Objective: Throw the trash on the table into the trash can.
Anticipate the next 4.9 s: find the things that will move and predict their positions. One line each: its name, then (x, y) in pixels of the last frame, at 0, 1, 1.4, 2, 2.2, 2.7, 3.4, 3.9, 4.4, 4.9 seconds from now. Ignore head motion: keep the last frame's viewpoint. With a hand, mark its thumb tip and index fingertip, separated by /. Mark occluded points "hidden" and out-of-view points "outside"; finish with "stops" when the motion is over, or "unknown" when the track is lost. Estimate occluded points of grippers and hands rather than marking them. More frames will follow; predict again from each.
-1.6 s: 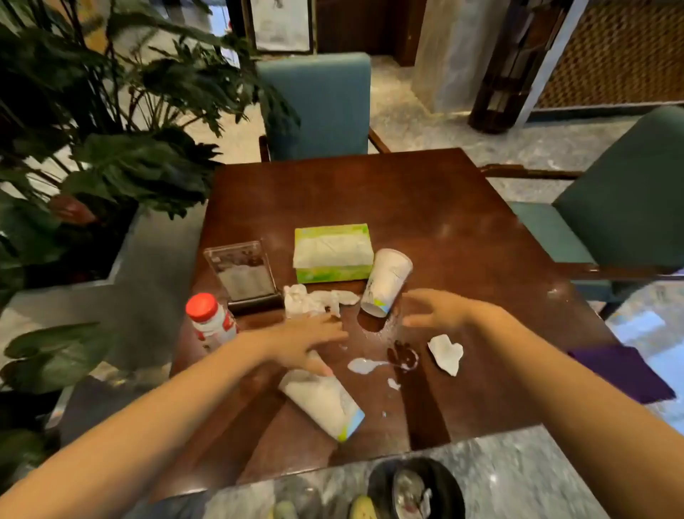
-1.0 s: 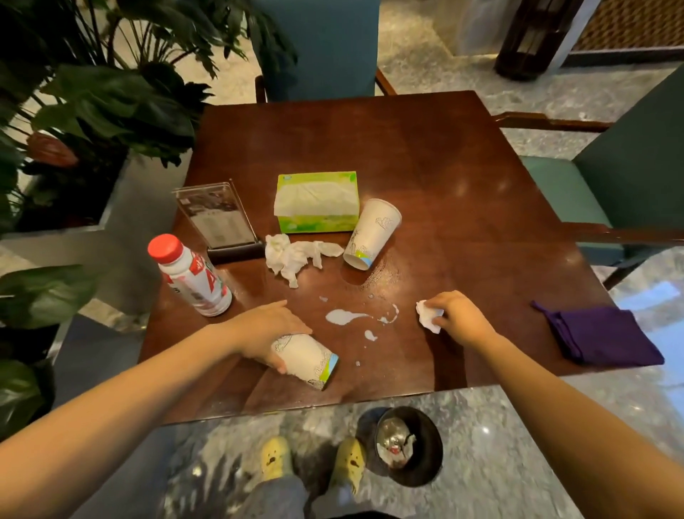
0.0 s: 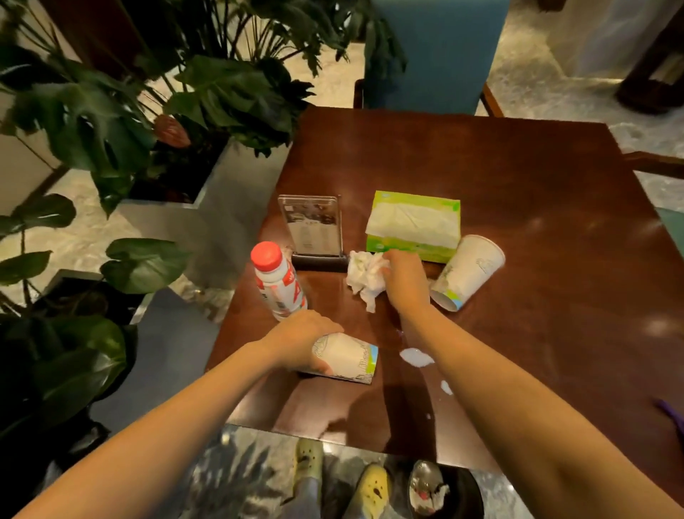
white paper cup: (341, 357) (336, 349) (341, 348) (345, 347) (344, 346) (365, 333) (531, 460) outside outside (443, 497)
wad of crumpled white tissues: (368, 277) (362, 276) (363, 282) (366, 288) (367, 288) (413, 275) (657, 472) outside outside outside
left hand: (333, 368)/(344, 333) (329, 363)/(341, 320) (335, 357)/(348, 316) (337, 357)/(348, 313) (337, 357)/(349, 314) (362, 346)/(374, 307) (536, 486)/(524, 419) outside outside/(449, 504) (458, 498)/(433, 479)
right hand: (388, 266)/(386, 269) (363, 281)/(362, 265) (357, 274)/(364, 253) (370, 293)/(354, 282) (375, 286)/(364, 277) (412, 266)/(417, 248) (665, 488)/(675, 462) outside outside outside

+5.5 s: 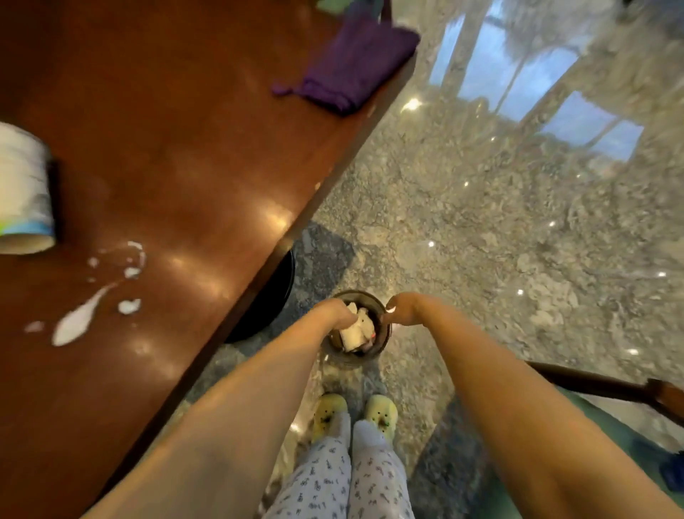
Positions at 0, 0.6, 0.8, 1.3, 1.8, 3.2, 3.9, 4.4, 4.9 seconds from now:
white paper cup: (21, 190) (21, 190) (21, 190) (21, 190) (11, 194) (221, 23) (392, 257) (363, 317) (350, 323)
left hand: (354, 316)/(339, 322) (285, 149)/(273, 164) (88, 60)/(110, 77) outside outside (238, 80)/(211, 30) (334, 227)/(311, 175) (335, 228)/(311, 175) (342, 233)/(313, 176)
right hand: (378, 318)/(391, 314) (402, 116)/(421, 105) outside/(311, 13) outside/(9, 119) outside/(35, 165) (192, 12)/(214, 24) (375, 250)/(399, 242) (351, 317)/(371, 309) (357, 316)/(377, 290)

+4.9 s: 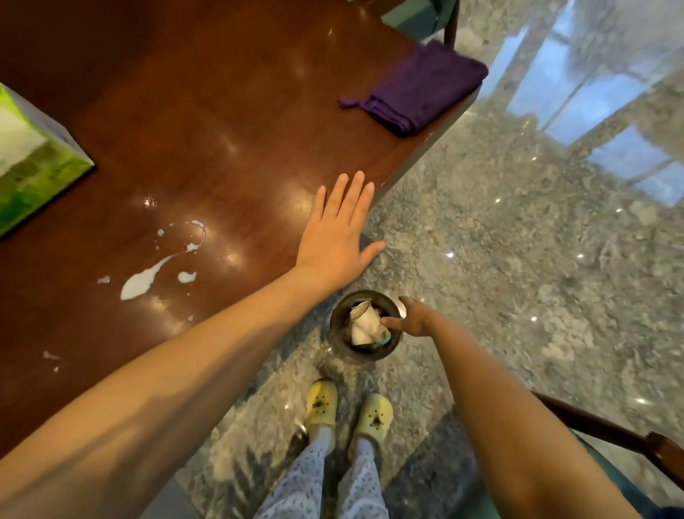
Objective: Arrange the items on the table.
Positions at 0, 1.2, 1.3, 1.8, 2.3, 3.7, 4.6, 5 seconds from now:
left hand: (383, 242)/(366, 185) outside outside outside outside outside outside outside
right hand: (378, 318)/(400, 297) outside/(18, 14) outside outside outside outside outside outside

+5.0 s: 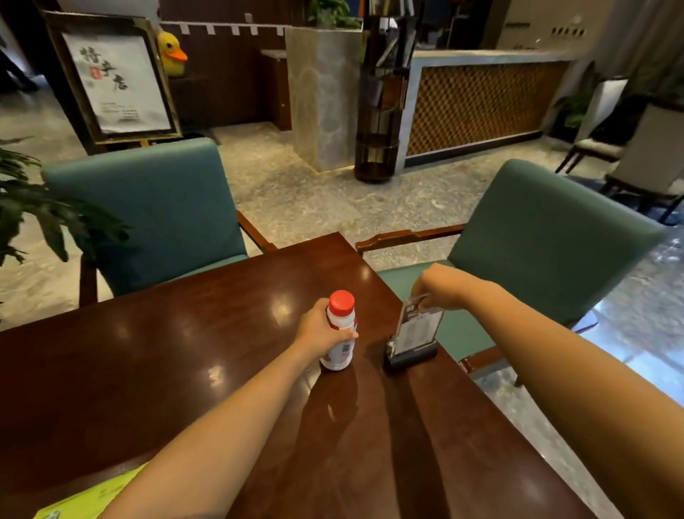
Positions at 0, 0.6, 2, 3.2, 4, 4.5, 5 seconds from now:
green tissue pack: (91, 503) (91, 503) (91, 503) outside outside (403, 515) (485, 442)
left hand: (357, 334)/(338, 306) (357, 330)/(341, 303) outside/(75, 481) outside/(84, 486) outside/(146, 462) outside/(351, 441) (467, 478)/(435, 401)
right hand: (422, 305)/(414, 303) (416, 317)/(405, 304) outside/(121, 460) outside/(151, 455) outside/(226, 437) outside/(423, 411) (518, 444)/(478, 373)

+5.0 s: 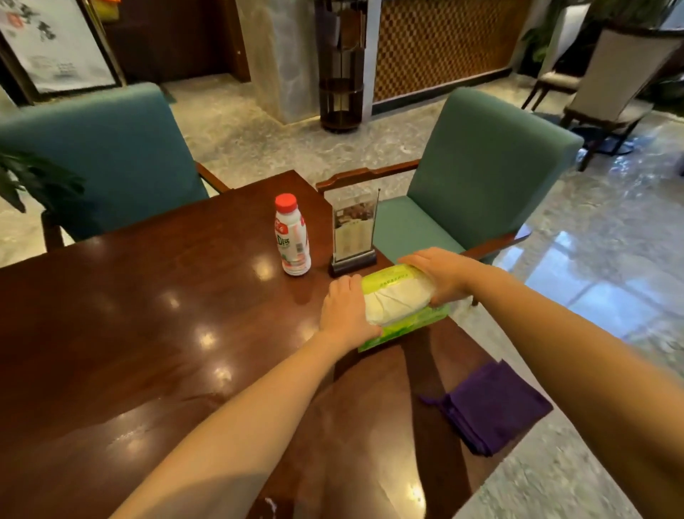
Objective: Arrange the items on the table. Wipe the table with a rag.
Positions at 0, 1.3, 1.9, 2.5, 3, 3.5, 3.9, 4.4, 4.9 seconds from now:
green tissue pack: (399, 304) (381, 301) stops
purple rag: (494, 407) (494, 407) (497, 407) (497, 411) (505, 403) (466, 346) (239, 373) (104, 367) (149, 416)
left hand: (383, 329)/(361, 280) (477, 408)/(471, 367) (470, 401)/(470, 376) (468, 397)/(478, 387) (485, 397)/(472, 381) (437, 345)/(441, 328) (189, 370)/(197, 352) (50, 391)/(64, 377) (43, 486)/(38, 453)
right hand: (426, 305)/(399, 258) (503, 380)/(494, 347) (518, 391)/(515, 363) (495, 375)/(485, 356) (524, 368)/(519, 364) (508, 319)/(497, 309) (277, 337)/(269, 328) (150, 347)/(142, 342) (102, 456)/(98, 417)

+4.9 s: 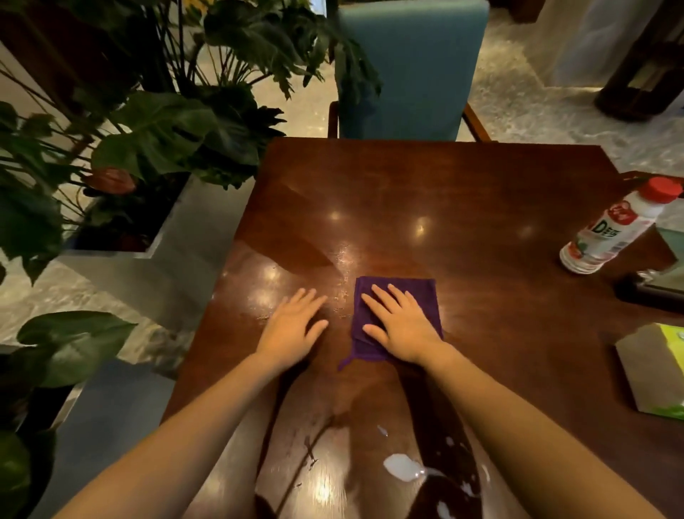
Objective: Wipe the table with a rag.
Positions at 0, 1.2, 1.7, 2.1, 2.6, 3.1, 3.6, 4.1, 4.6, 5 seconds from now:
purple rag: (397, 318) (342, 266) (261, 297) (320, 336) (460, 375) (521, 467) outside outside (371, 419) (290, 484)
left hand: (326, 320)/(324, 293) (249, 324)/(241, 293) (215, 389)/(205, 362) (255, 446)/(247, 404) (269, 500)/(251, 433) (272, 493)/(252, 432) (270, 482)/(254, 432) (265, 497)/(255, 434) (260, 493)/(251, 435) (210, 514)/(209, 441)
right hand: (364, 327)/(365, 294) (309, 274)/(318, 246) (230, 319)/(226, 288) (304, 365)/(284, 333) (427, 381)/(420, 342) (487, 449)/(473, 416) (403, 518)/(396, 469) (355, 510)/(372, 448) (331, 421)/(338, 372) (248, 501)/(250, 443)

